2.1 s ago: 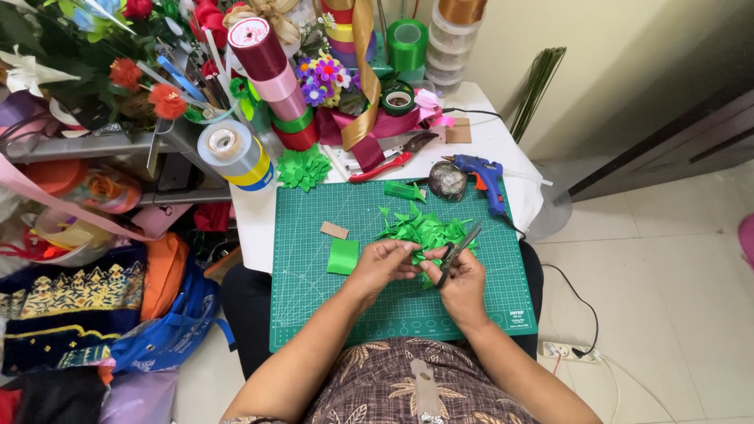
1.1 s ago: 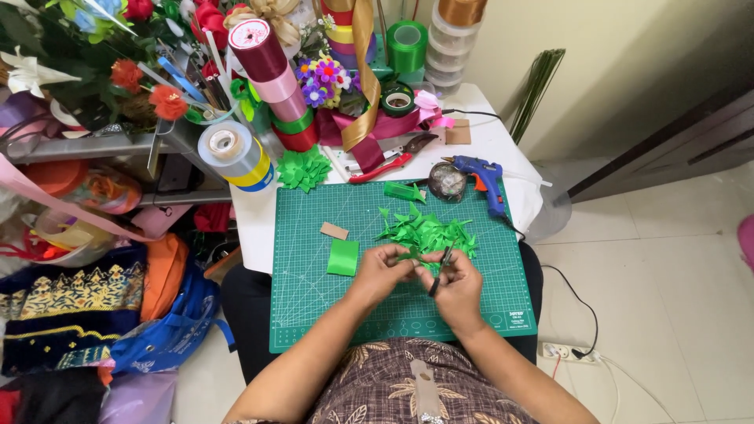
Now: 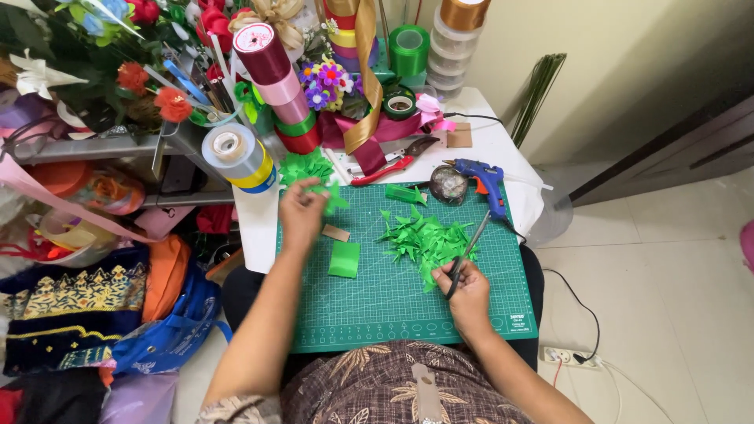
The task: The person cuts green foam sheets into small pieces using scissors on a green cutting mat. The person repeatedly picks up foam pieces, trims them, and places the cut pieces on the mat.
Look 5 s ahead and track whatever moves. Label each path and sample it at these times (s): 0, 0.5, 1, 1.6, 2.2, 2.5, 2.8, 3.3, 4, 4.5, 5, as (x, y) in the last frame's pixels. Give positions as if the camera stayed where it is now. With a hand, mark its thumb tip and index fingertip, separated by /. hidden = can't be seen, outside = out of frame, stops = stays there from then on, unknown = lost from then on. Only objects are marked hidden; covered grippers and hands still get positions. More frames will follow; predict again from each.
black-handled scissors: (464, 256) (459, 259) (456, 259) (456, 258) (454, 257) (455, 257) (453, 257) (453, 244) (431, 261) (434, 260) (450, 239)
green leaf-shaped cutout: (326, 196) (313, 169) (315, 168) (316, 167) (306, 169) hidden hidden hidden hidden hidden hidden
green rectangular sheet: (344, 259) (344, 259) (344, 259) (344, 259) (347, 257) (347, 257) (347, 253) (402, 254) (406, 257) (408, 260) (418, 269)
left hand: (328, 196)/(321, 182) (296, 166)/(296, 147) (292, 162)/(295, 156) (296, 161)/(301, 161) (351, 265)/(337, 241) (350, 268)/(338, 250) (355, 264)/(344, 238) (404, 267)/(391, 234) (401, 257)/(385, 231) (400, 259)/(384, 232) (413, 274)/(395, 233)
right hand: (432, 271)/(443, 267) (430, 274)/(441, 269) (429, 275)/(439, 270) (428, 276)/(438, 270) (426, 276)/(437, 270) (427, 277)/(437, 271) (425, 276)/(437, 270) (415, 263)/(429, 258) (409, 266)/(419, 262) (412, 266)/(421, 261) (417, 261)/(431, 254)

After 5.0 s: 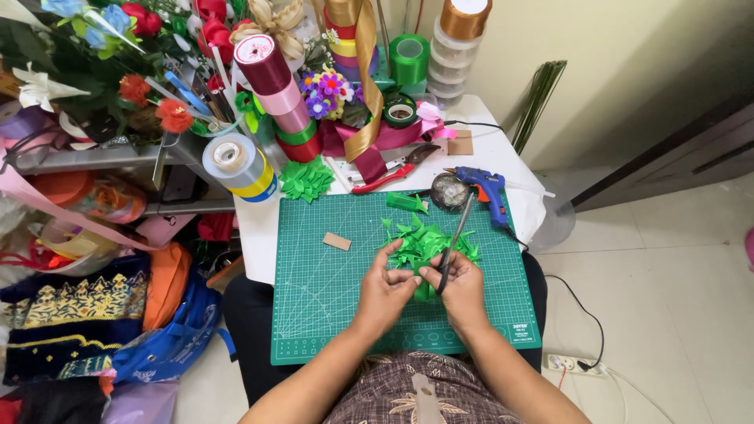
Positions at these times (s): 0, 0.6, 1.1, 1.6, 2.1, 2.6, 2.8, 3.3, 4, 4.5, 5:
black-handled scissors: (452, 246) (459, 248) (422, 312) (415, 326) (414, 330) (410, 331) (407, 333) (447, 259) (440, 261) (440, 260) (455, 247)
left hand: (415, 281)/(397, 241) (411, 273)/(385, 237) (405, 273)/(386, 244) (407, 277)/(402, 255) (410, 281)/(407, 261) (409, 280)/(407, 263) (407, 278)/(403, 262) (408, 274)/(392, 249) (407, 276)/(396, 249) stops
right hand: (420, 269)/(433, 262) (422, 266)/(435, 260) (414, 287)/(419, 291) (413, 291)/(416, 294) (416, 297)/(414, 297) (416, 296)/(413, 297) (414, 298)/(413, 300) (417, 278)/(428, 274) (417, 276)/(428, 272) (417, 275)/(428, 269) (419, 273)/(431, 266)

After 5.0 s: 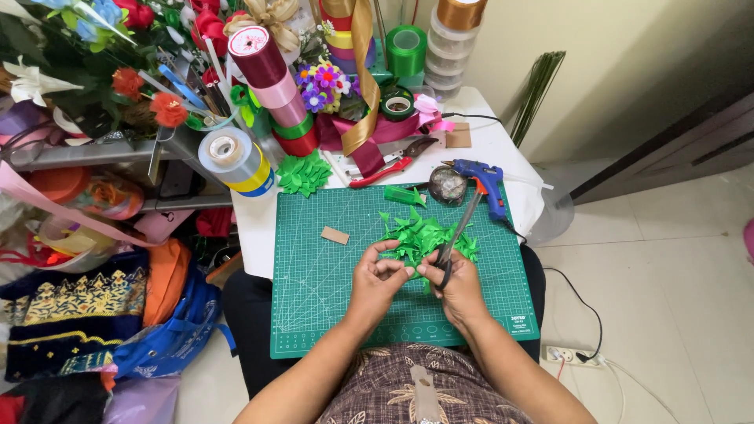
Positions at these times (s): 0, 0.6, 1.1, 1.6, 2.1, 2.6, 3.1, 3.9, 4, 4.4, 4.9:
black-handled scissors: (454, 240) (453, 242) (442, 246) (434, 247) (444, 244) (442, 246) (434, 246) (412, 274) stops
green rectangular sheet: (415, 269) (414, 269) (409, 266) (410, 268) (408, 265) (407, 263) (405, 266) (391, 241) stops
left hand: (412, 271)/(398, 242) (413, 270)/(396, 239) (408, 266)/(386, 236) (409, 264)/(388, 237) (406, 263)/(383, 238) (411, 270)/(390, 240) (407, 275)/(390, 241) (395, 243)/(370, 217) (396, 244)/(369, 218) stops
right hand: (417, 266)/(429, 259) (414, 268)/(427, 261) (410, 274)/(423, 267) (406, 278)/(418, 269) (410, 272)/(423, 265) (411, 273)/(423, 265) (410, 276)/(420, 267) (402, 306)/(401, 302) (400, 305)/(401, 303) (401, 301)/(404, 302) (402, 299)/(407, 304)

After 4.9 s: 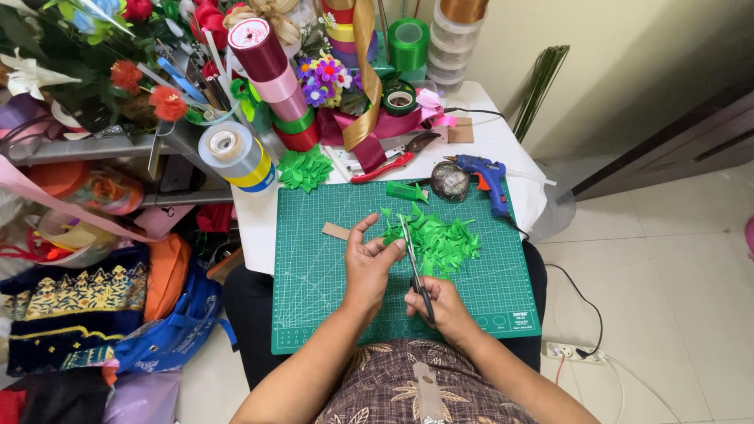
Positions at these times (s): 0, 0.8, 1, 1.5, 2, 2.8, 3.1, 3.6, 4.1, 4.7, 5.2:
black-handled scissors: (415, 267) (438, 252) (450, 242) (450, 241) (446, 243) (445, 242) (451, 239) (446, 242) (450, 239) (459, 237) (425, 256)
green rectangular sheet: (396, 239) (399, 246) (411, 253) (414, 257) (420, 271) (416, 264) (415, 264) (415, 264) (417, 259) (423, 263) (396, 235)
left hand: (402, 243)/(375, 216) (403, 246)/(379, 226) (412, 252)/(390, 230) (418, 258)/(395, 232) (423, 284)/(411, 237) (409, 263)/(393, 226) (410, 266)/(393, 227) (410, 267)/(394, 228) (412, 258)/(391, 229) (421, 266)/(398, 233) (401, 240)/(371, 215)
right hand: (404, 295)/(408, 300) (406, 276)/(415, 275) (412, 267)/(423, 262) (415, 266)/(426, 261) (417, 269)/(428, 259) (420, 270)/(429, 261) (419, 268)/(430, 258) (418, 270)/(428, 262) (418, 263)/(430, 258) (425, 258)/(437, 254) (409, 279)/(410, 276)

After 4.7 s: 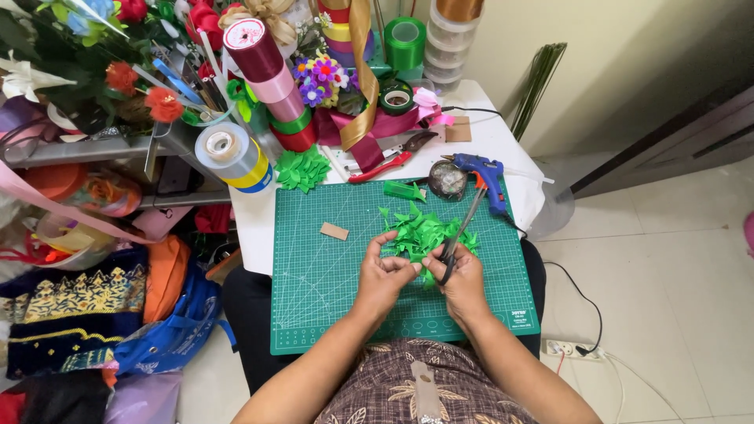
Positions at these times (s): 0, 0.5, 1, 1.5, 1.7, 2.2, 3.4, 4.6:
black-handled scissors: (457, 237) (422, 256) (409, 269) stops
green rectangular sheet: (421, 263) (394, 235) (390, 229) (392, 233) stops
left hand: (418, 266)/(395, 233) (399, 240)/(369, 215) (392, 235)/(361, 213) (395, 238)/(365, 216) stops
right hand: (423, 258)/(435, 253) (407, 279)/(408, 276) (395, 295)/(395, 292) (395, 293)/(398, 291) (395, 291)/(398, 292) (395, 293)/(401, 295) stops

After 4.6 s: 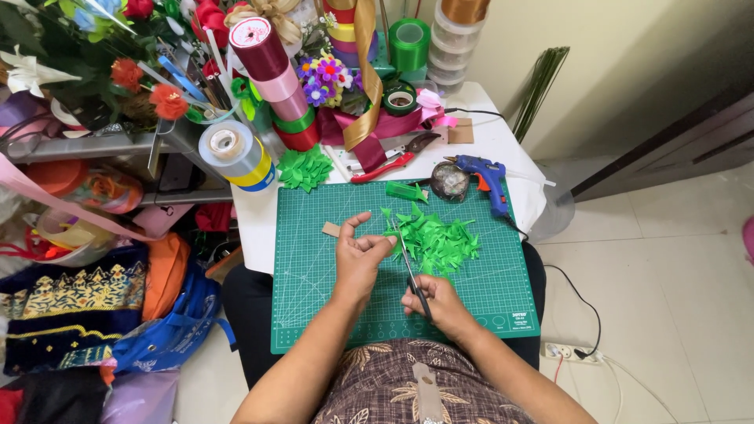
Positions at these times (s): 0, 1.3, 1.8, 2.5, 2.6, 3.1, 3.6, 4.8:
black-handled scissors: (409, 269) (412, 271) (415, 278) (416, 276) (416, 276) (442, 253) (452, 244) (424, 261)
green rectangular sheet: (392, 237) (393, 239) (393, 244) (397, 247) (397, 247) (410, 250) (425, 266) (399, 234)
left hand: (394, 240)/(370, 216) (394, 243)/(372, 213) (391, 248)/(376, 211) (398, 251)/(388, 214) (399, 252)/(390, 214) (411, 256)/(402, 214) (425, 273)/(420, 218) (400, 234)/(370, 211)
right hand: (398, 298)/(404, 298) (401, 297)/(411, 302) (406, 304)/(418, 307) (407, 303)/(420, 309) (407, 303)/(421, 310) (423, 274)/(417, 286) (423, 272)/(422, 267) (410, 288)/(412, 283)

